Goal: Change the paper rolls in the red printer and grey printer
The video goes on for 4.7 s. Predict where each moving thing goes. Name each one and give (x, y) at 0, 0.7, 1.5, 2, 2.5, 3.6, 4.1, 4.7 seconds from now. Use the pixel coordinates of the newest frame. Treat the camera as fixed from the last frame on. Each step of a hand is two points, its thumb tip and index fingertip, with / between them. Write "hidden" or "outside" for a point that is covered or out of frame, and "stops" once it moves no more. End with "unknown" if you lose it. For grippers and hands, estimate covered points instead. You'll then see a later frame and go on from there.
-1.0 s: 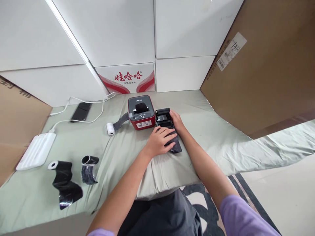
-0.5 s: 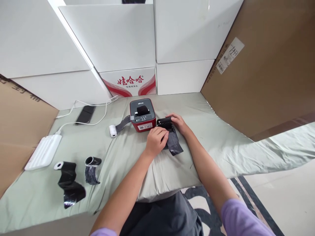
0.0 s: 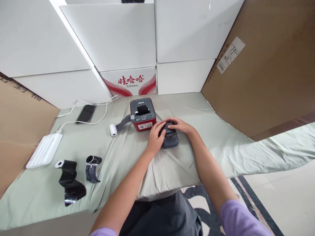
red printer with dark lid: (143, 114) (143, 114) (143, 114) (143, 114) (143, 114) (145, 116) (141, 126) (139, 132)
small grey printer: (169, 136) (169, 135) (168, 136) (168, 136) (166, 133) (173, 124) stops
left hand: (164, 129)/(167, 122) (164, 133)/(166, 122) (163, 132)/(166, 123) (161, 130)/(165, 123) (157, 128)/(162, 123) (136, 121)/(132, 114) (129, 134)/(126, 122) (125, 133)/(125, 115)
right hand: (167, 128)/(163, 123) (169, 131)/(163, 123) (169, 123)/(167, 119) (174, 123)/(172, 121) (160, 141)/(166, 129) (145, 129)/(153, 113) (141, 141)/(150, 121) (151, 118)/(149, 115)

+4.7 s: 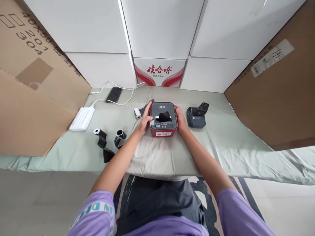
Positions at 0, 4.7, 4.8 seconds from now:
white paper roll with grey tail: (137, 113) (136, 89) (142, 87)
left hand: (153, 118)/(154, 102) (155, 114)/(158, 112) unknown
right hand: (178, 109)/(173, 106) (139, 96)/(131, 82) (146, 92)/(138, 79)

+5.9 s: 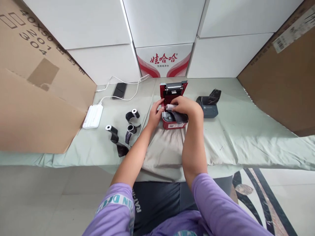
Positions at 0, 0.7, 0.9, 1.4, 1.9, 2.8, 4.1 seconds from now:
right hand: (172, 108)/(170, 106) (175, 107)/(173, 105) (175, 107)/(172, 105) (174, 108)/(172, 106) (173, 89)/(175, 90) (171, 96)/(175, 100) (197, 103)/(216, 87)

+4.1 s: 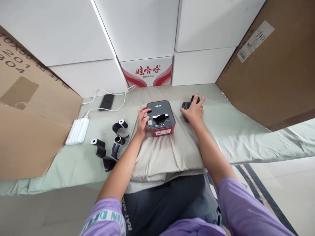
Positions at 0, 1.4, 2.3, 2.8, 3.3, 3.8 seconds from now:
right hand: (182, 109)/(197, 92) (183, 112)/(198, 95) (190, 108)/(196, 103) (190, 101)/(189, 98) (193, 99)/(196, 94) (208, 91)/(199, 96)

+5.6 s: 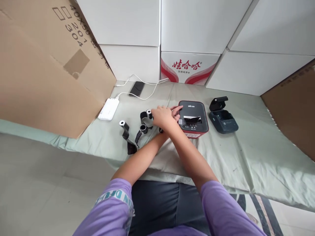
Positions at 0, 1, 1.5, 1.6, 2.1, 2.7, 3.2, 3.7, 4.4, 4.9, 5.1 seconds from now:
black paper roll with white end: (149, 113) (229, 64) (228, 106) (225, 109) (257, 98) (223, 113) (221, 115) (219, 114) stops
right hand: (157, 119)/(155, 116) (220, 70)/(231, 63) (226, 109)/(224, 105) (223, 112)/(221, 108) (252, 104)/(250, 96) (222, 116)/(216, 112) (225, 115)/(221, 111) (226, 115)/(219, 110) (222, 114)/(221, 110) unknown

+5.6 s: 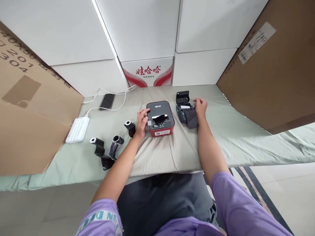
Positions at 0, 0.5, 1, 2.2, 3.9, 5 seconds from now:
paper roll with long wavy black tail: (96, 142) (96, 142) (96, 142) (96, 142) (96, 142) (107, 114)
left hand: (147, 117)/(150, 110) (147, 118)/(150, 111) (147, 119)/(149, 110) (149, 122)/(144, 111) (69, 137)/(66, 132) (118, 118)/(107, 101)

